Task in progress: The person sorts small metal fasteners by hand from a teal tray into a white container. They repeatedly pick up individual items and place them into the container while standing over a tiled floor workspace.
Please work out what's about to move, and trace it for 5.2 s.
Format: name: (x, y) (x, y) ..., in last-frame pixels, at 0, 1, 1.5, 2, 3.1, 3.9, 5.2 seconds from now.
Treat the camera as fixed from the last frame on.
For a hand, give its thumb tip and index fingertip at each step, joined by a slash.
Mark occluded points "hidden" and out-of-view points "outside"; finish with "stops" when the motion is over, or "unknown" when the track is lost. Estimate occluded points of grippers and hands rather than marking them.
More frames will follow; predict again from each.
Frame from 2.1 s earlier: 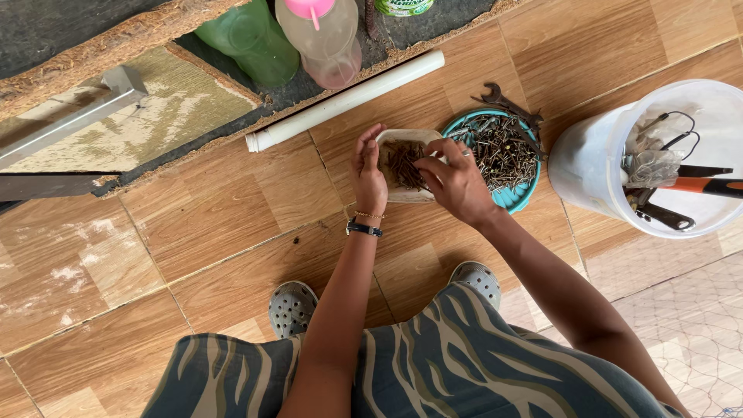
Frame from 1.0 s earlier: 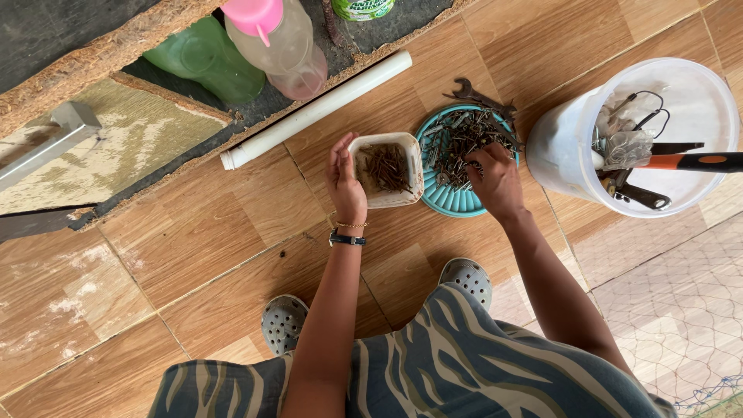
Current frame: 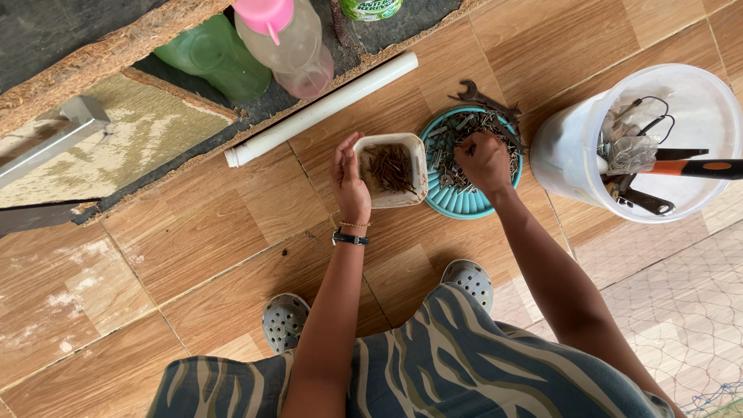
small rusty nail: (460, 147) (428, 155) (382, 172) hidden hidden hidden hidden
right hand: (462, 152)/(464, 153) (435, 150)/(435, 147) (388, 174)/(389, 162) (382, 173)/(386, 163) (463, 153)/(460, 151) (445, 140)/(454, 135) (458, 151)/(460, 150)

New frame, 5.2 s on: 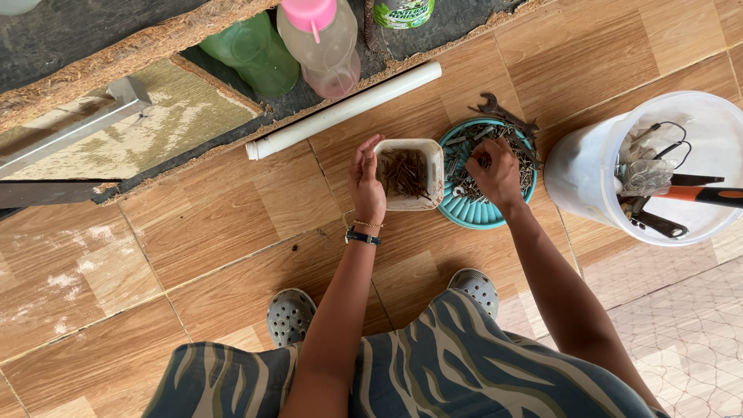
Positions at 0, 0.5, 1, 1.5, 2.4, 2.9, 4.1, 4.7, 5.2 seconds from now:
small rusty nail: hidden (479, 171) (490, 170) (492, 170) (403, 175) hidden hidden hidden hidden
right hand: (475, 162)/(477, 160) (479, 172)/(483, 169) (493, 173)/(495, 172) (495, 170)/(498, 172) (409, 176)/(409, 171) (393, 180)/(400, 172) (464, 145)/(460, 133) (478, 198)/(485, 195) (474, 201)/(487, 195)

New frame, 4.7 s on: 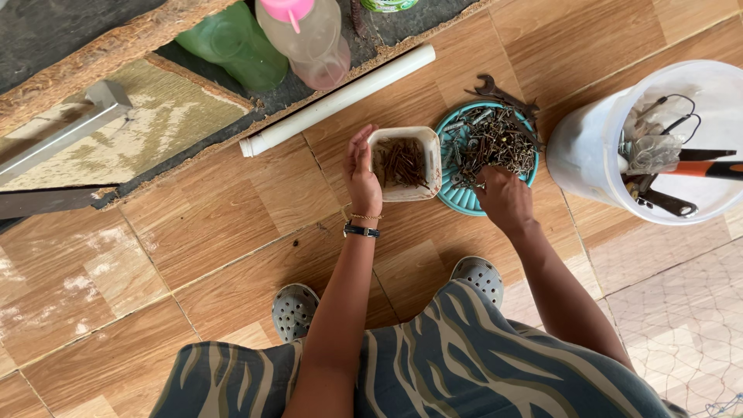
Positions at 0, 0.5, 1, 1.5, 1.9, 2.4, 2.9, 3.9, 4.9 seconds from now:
small rusty nail: hidden hidden hidden (470, 175) (486, 166) (466, 156) (397, 168) hidden hidden
right hand: (478, 186)/(485, 183) (474, 189)/(486, 182) (473, 189)/(480, 183) (476, 180)/(478, 179) (490, 171)/(488, 176) (478, 159)/(475, 155) (401, 172)/(409, 171) (387, 176)/(389, 172) (500, 141)/(502, 134)

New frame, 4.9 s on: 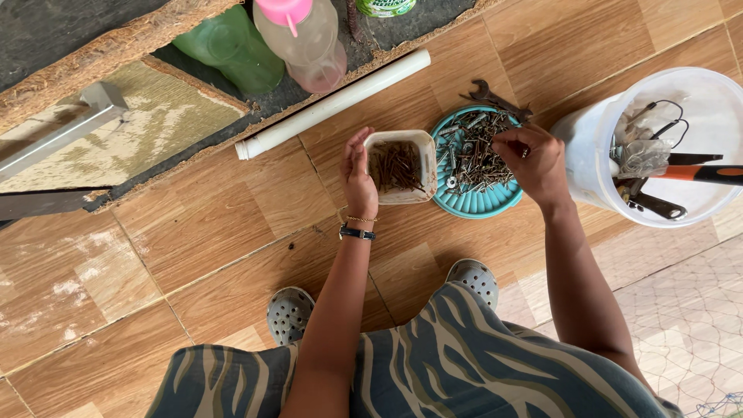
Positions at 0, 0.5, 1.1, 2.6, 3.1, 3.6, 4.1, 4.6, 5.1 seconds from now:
small rusty nail: hidden hidden (468, 174) (414, 172) (399, 181) hidden hidden hidden hidden
left hand: (359, 145)/(366, 130) (359, 144)/(367, 130) (360, 145)/(366, 130) (358, 144)/(366, 129) (358, 143)/(367, 130) (360, 144)/(366, 129) (359, 143)/(366, 130) (358, 144)/(366, 130) (369, 135)/(354, 119)
right hand: (497, 144)/(498, 138) (485, 172)/(486, 165) (469, 179)/(471, 172) (420, 173)/(417, 170) (407, 186)/(405, 179) (436, 164)/(432, 160) (479, 155)/(477, 147) (457, 172)/(454, 144) (468, 170)/(475, 143)

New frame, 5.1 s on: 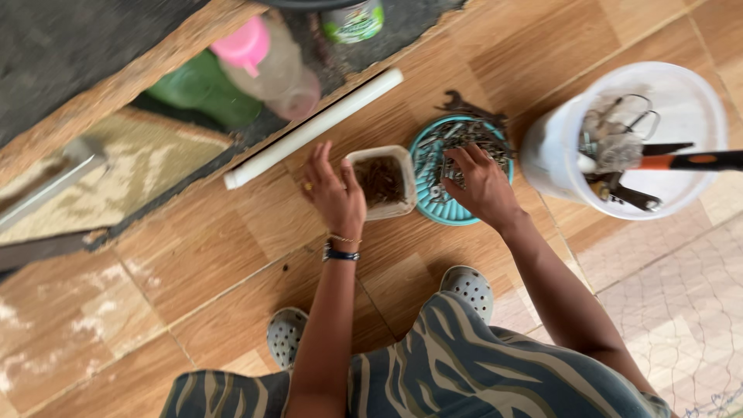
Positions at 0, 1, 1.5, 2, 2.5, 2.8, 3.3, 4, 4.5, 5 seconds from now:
small rusty nail: hidden hidden hidden hidden hidden hidden (484, 154) (500, 153) (474, 155) (428, 177)
left hand: (342, 155)/(326, 140) (437, 187)/(476, 165) (404, 145)/(414, 136) (414, 132)/(415, 110) (394, 140)/(395, 118) (389, 142)/(397, 118) (386, 146)/(400, 116) (383, 150)/(399, 118) (381, 140)/(392, 116) (377, 133)/(388, 127)
right hand: (444, 180)/(447, 153) (533, 153)/(527, 125) (534, 156)/(539, 140) (500, 159)/(498, 154) (474, 163)/(479, 144) (472, 165)/(479, 148) (486, 157)/(488, 155) (504, 155)/(501, 154) (484, 158)/(479, 156) (437, 180)/(437, 173)

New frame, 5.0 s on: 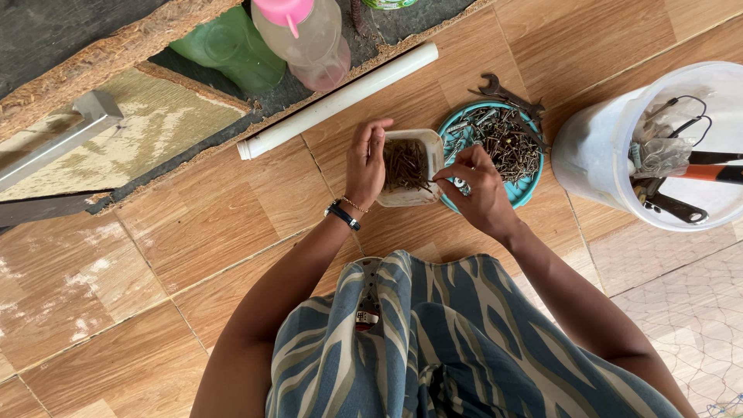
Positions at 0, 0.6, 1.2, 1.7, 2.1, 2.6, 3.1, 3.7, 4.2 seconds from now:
small rusty nail: hidden hidden hidden hidden hidden (468, 153) (487, 144) (499, 144) (502, 142)
right hand: (439, 184)/(439, 177) (436, 184)/(433, 175) (497, 154)/(494, 145) (489, 170)/(489, 166) (474, 162)/(475, 154) (469, 155)/(471, 152) (492, 147)/(490, 149) (503, 146)/(502, 146) (511, 142)/(510, 143)

